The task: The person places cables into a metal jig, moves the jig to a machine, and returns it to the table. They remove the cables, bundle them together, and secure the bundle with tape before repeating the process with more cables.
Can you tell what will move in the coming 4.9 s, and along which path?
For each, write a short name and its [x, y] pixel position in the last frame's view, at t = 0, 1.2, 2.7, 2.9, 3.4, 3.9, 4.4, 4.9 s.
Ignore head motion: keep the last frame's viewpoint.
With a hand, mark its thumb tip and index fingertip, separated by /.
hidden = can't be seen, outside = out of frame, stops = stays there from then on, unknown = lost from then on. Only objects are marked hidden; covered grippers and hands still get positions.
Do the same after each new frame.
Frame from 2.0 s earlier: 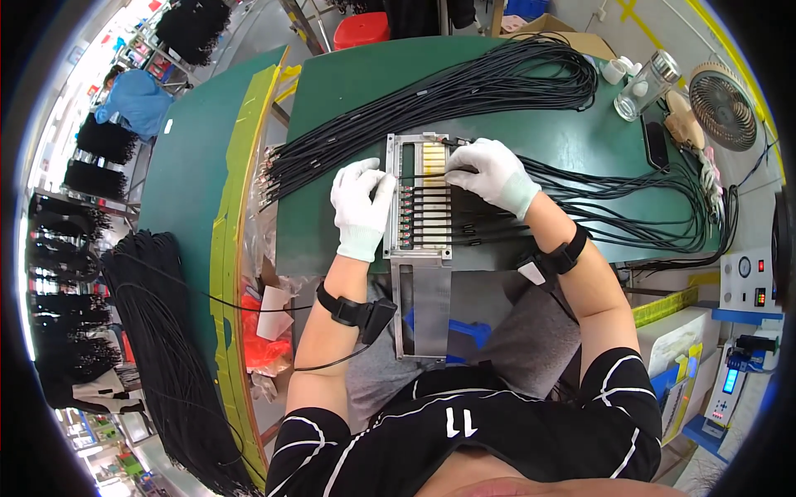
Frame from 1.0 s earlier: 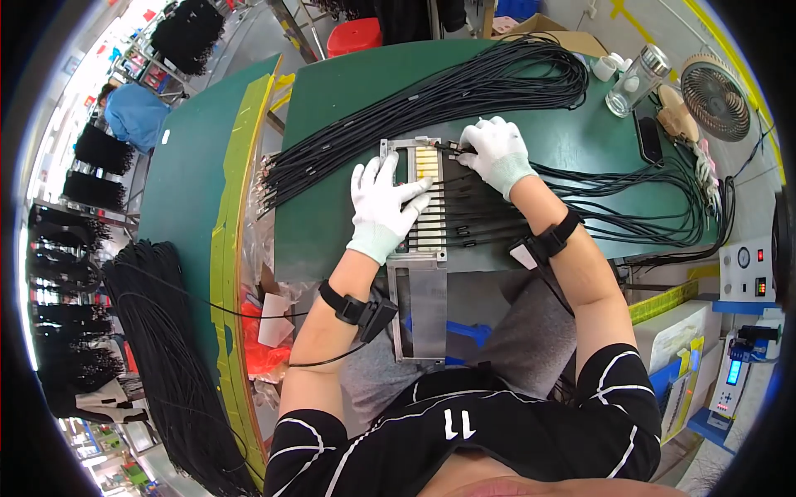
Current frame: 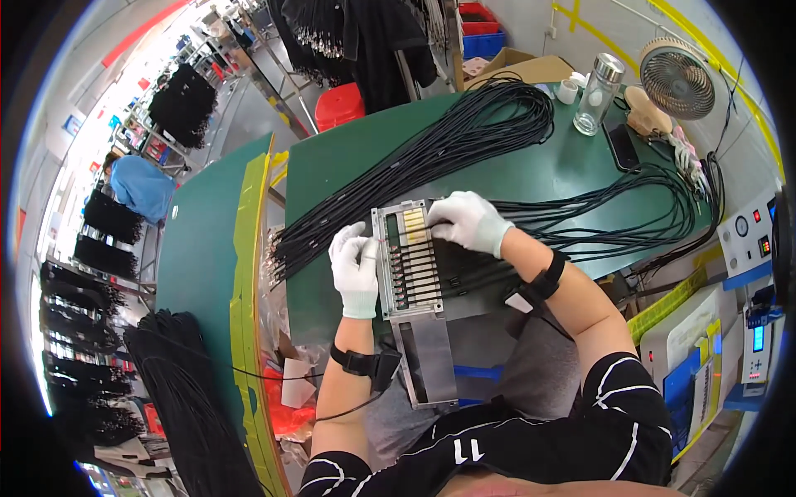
left hand: [374, 242]/[372, 243] [419, 252]/[416, 234] [375, 232]/[376, 229] [377, 233]/[377, 227] [418, 246]/[413, 228] [418, 252]/[411, 240] [397, 240]/[390, 241] [381, 236]/[380, 230]
right hand: [430, 235]/[434, 226] [453, 197]/[456, 194] [442, 220]/[444, 217] [442, 220]/[442, 218] [450, 202]/[452, 196] [447, 218]/[448, 210] [442, 236]/[442, 224] [439, 226]/[441, 222]

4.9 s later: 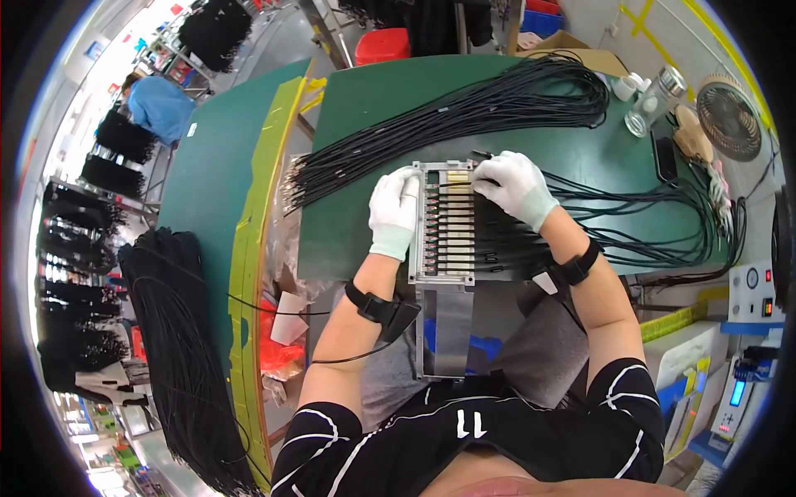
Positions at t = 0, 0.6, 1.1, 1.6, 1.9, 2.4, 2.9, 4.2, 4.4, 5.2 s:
left hand: [417, 183]/[416, 176] [423, 186]/[423, 180] [455, 207]/[454, 186] [444, 193]/[438, 186] [444, 195]/[439, 191] [443, 195]/[438, 194] [446, 196]/[443, 196] [439, 191]/[439, 199] [438, 190]/[437, 199] [440, 190]/[434, 188]
right hand: [480, 186]/[482, 182] [474, 186]/[479, 184] [492, 169]/[496, 162] [455, 198]/[461, 189] [452, 200]/[459, 188] [452, 199]/[457, 187] [453, 201]/[454, 192] [449, 200]/[451, 188] stops

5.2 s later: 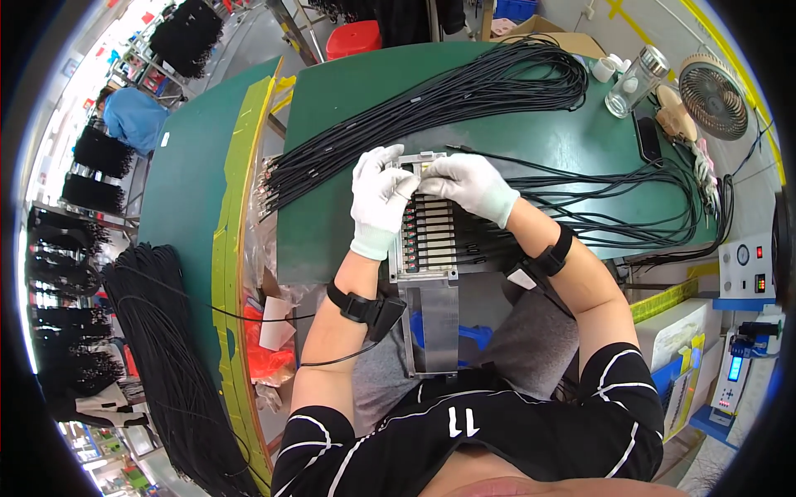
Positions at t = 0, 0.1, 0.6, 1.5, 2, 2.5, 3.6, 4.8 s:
left hand: [414, 181]/[407, 179] [417, 182]/[410, 179] [408, 178]/[406, 181] [411, 178]/[408, 182] [385, 169]/[382, 170] [400, 172]/[399, 162] [391, 169]/[389, 169] [431, 185]/[430, 159]
right hand: [427, 187]/[429, 176] [426, 190]/[426, 183] [440, 186]/[440, 173] [437, 184]/[438, 178] [448, 166]/[449, 160] [447, 168]/[451, 164] [450, 169]/[452, 160] [461, 165]/[458, 157]

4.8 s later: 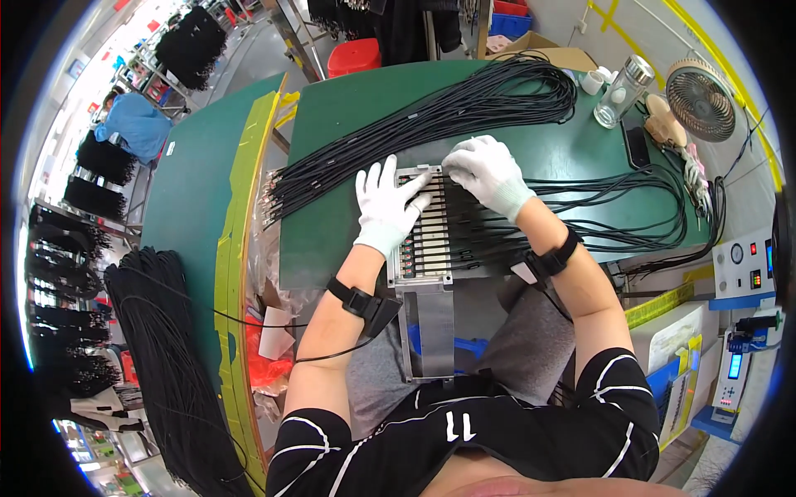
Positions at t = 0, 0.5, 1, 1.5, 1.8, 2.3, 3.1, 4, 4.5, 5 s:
metal cable jig: [423, 234] [420, 222] [412, 215] [398, 215] [419, 221] [418, 228] [413, 193] [669, 252] hidden [665, 393]
metal cable jig: hidden hidden hidden hidden [661, 391] [677, 379] [427, 254] [462, 264] [429, 197] [423, 198]
set of black cables: [597, 214] [602, 224] [602, 224] [602, 224] [602, 224] [602, 224] [602, 224] [621, 270] [623, 434] [617, 406]
set of black cables: hidden hidden hidden hidden [603, 407] [623, 411] [492, 294] [493, 308] [487, 274] [486, 279]
left hand: [423, 197]/[423, 173] [384, 211]/[388, 192] [377, 247]/[378, 227] [362, 249]/[374, 230] [431, 267]/[449, 256] [465, 279]/[474, 264] [412, 275]/[413, 252] [425, 283]/[434, 245] [388, 198]/[397, 184] [377, 198]/[387, 187]
right hand: [451, 177]/[448, 169] [442, 341]/[411, 342] [432, 192]/[430, 172] [679, 338]/[685, 335] [664, 421]/[662, 424] [696, 415]/[695, 412] [412, 168]/[417, 149] [740, 273]/[742, 254] unknown

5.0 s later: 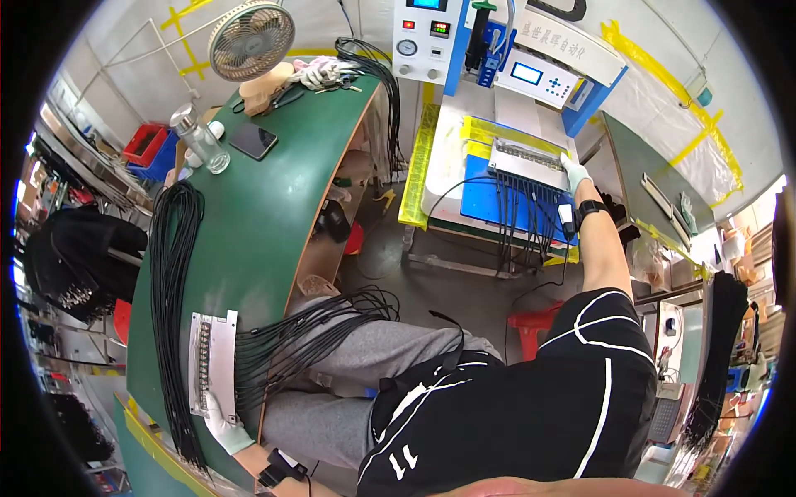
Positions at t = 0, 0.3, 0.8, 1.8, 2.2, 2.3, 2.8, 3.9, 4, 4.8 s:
metal cable jig: [213, 365] [214, 362] [211, 366] [225, 378] [225, 367] [225, 367] [226, 368] [231, 373] stops
set of black cables: [522, 217] [522, 225] [511, 243] hidden hidden hidden hidden hidden hidden hidden
set of black cables: [311, 333] [316, 329] [317, 326] [285, 358] [274, 367] stops
thin black cable bundle: hidden hidden hidden hidden hidden hidden outside hidden hidden [142, 358]
left hand: [206, 394]/[205, 379] [207, 393]/[209, 380] [204, 398]/[204, 386] [224, 402]/[237, 414] outside outside outside unknown
right hand: [558, 150]/[562, 150] [559, 153]/[567, 142] [555, 169]/[564, 170] [494, 120]/[486, 102] [249, 298]/[227, 294] [237, 316]/[216, 313] [233, 349]/[213, 345] unknown

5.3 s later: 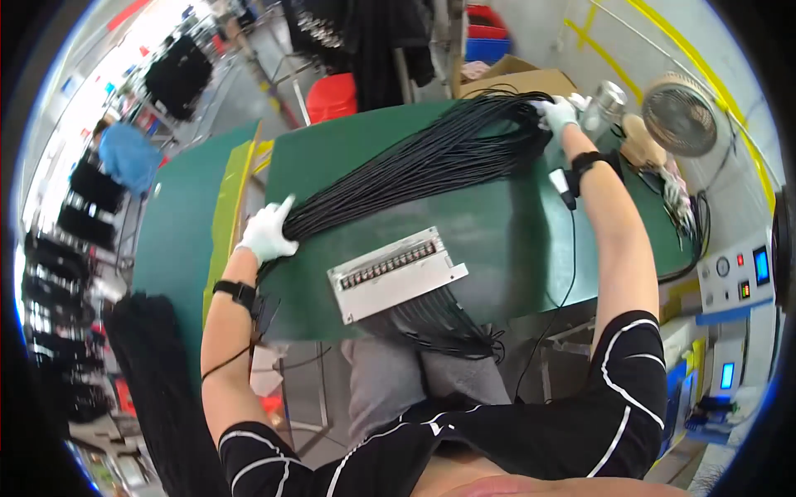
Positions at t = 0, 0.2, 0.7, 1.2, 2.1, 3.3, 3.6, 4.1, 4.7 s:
long looped black cable bundle: [423, 171] [436, 166] [433, 161] [410, 172] [390, 189] [375, 195] stops
roll of clear tape: hidden [575, 113] [575, 113] [575, 113] [575, 113] [539, 175] [513, 210] [531, 220] [558, 231]
left hand: [295, 244]/[294, 198] [292, 235]/[293, 210] [387, 216]/[389, 136] [456, 198]/[464, 132] [480, 204]/[476, 171] [515, 196]/[507, 160] [501, 215]/[491, 204] [516, 221]/[507, 209] [512, 257]/[509, 251]
right hand: [539, 100]/[537, 97] [543, 117]/[545, 109] [493, 102]/[495, 88] [507, 163]/[504, 151] [508, 206]/[504, 173] [544, 181]/[544, 152] [530, 219]/[534, 182] [539, 217]/[523, 193] [566, 239]/[545, 207]

